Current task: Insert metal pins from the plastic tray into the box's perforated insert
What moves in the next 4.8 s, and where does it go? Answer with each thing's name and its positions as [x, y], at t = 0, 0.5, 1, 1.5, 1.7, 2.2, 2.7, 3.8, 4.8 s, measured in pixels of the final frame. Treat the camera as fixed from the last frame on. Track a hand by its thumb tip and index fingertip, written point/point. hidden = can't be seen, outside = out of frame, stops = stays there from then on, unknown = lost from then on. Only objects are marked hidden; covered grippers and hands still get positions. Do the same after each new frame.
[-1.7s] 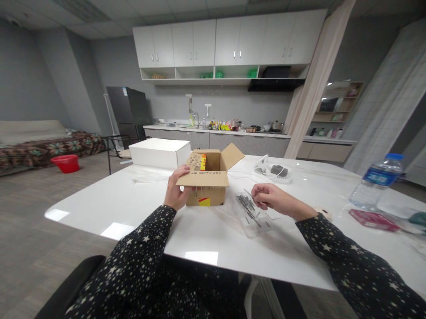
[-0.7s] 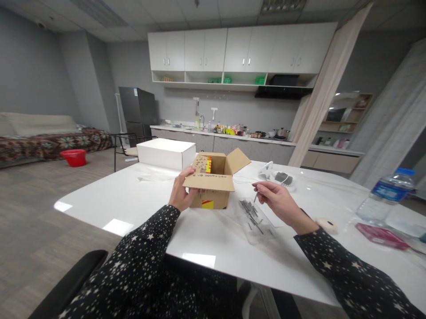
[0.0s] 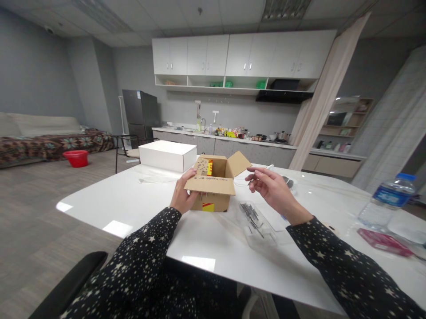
thin metal pin: [252, 180] [234, 173] [233, 175] [230, 176] stops
right hand: [253, 172]/[248, 170] [236, 161]/[233, 163] [233, 165]/[230, 167] [233, 166]/[228, 170] [232, 167]/[228, 170] [234, 166]/[230, 172] [234, 167]/[230, 172] stops

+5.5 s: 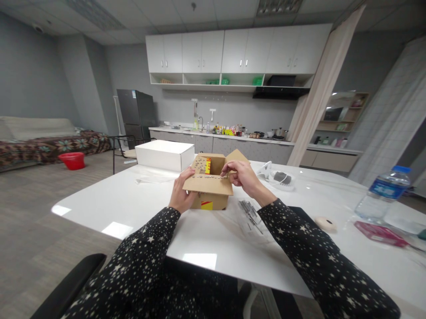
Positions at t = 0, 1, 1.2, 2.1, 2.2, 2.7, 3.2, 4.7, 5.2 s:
right hand: [228, 165]/[225, 170] [233, 168]/[225, 167] [238, 171]/[228, 170] [239, 181]/[226, 177] [238, 182]/[227, 179] [242, 181]/[230, 176] [260, 211]/[256, 213] [262, 220]/[256, 223] [263, 225]/[262, 223]

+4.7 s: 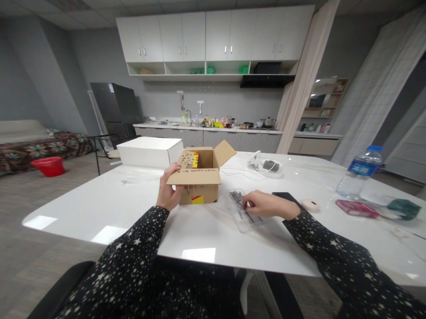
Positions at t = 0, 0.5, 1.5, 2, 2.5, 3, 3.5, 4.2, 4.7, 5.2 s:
thin metal pin: hidden [244, 204] [225, 179] [220, 174] [220, 174] hidden hidden hidden hidden hidden
right hand: [250, 209]/[245, 212] [252, 214]/[250, 212] [225, 180]/[230, 168] [215, 177]/[220, 165] [217, 179]/[220, 170] [242, 192]/[240, 188] [249, 196]/[243, 193] [248, 205]/[241, 196] [247, 203]/[242, 197] [247, 201]/[245, 200]

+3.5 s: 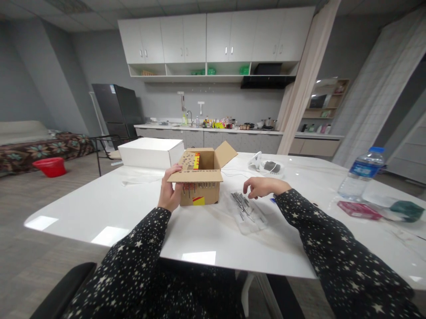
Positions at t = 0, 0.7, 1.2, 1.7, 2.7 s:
right hand: [251, 198]/[245, 194] [250, 207]/[243, 197] [249, 205]/[244, 198] stops

